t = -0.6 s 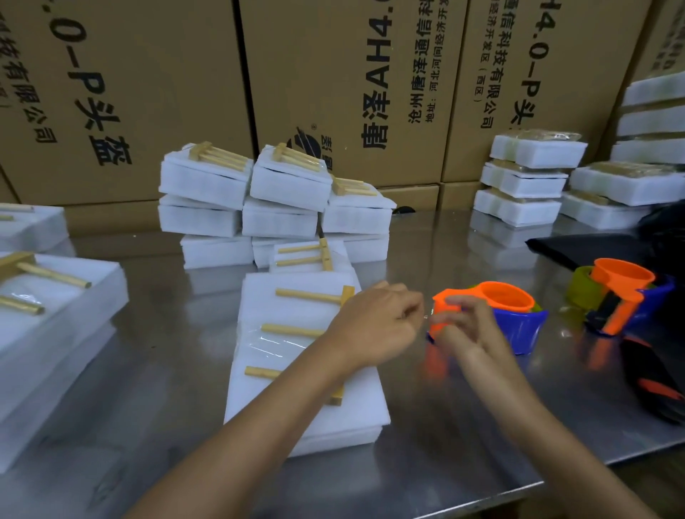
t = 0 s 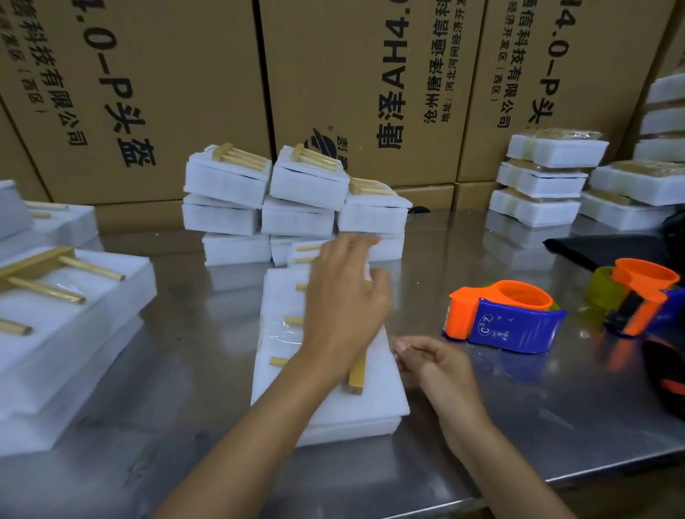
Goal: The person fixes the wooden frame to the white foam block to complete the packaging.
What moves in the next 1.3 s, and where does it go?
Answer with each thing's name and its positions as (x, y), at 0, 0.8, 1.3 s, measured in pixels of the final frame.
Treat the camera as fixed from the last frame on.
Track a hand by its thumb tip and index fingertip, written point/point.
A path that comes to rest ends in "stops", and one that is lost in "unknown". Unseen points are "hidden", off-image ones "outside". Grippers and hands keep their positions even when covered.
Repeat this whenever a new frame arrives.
white foam block with taped wooden frame: (327, 351) (324, 338) (334, 224)
left hand: (371, 264)/(376, 233) (276, 319)/(284, 306) (292, 197)/(317, 204)
right hand: (397, 348)/(390, 348) (374, 339)/(371, 329) (370, 306)/(351, 330)

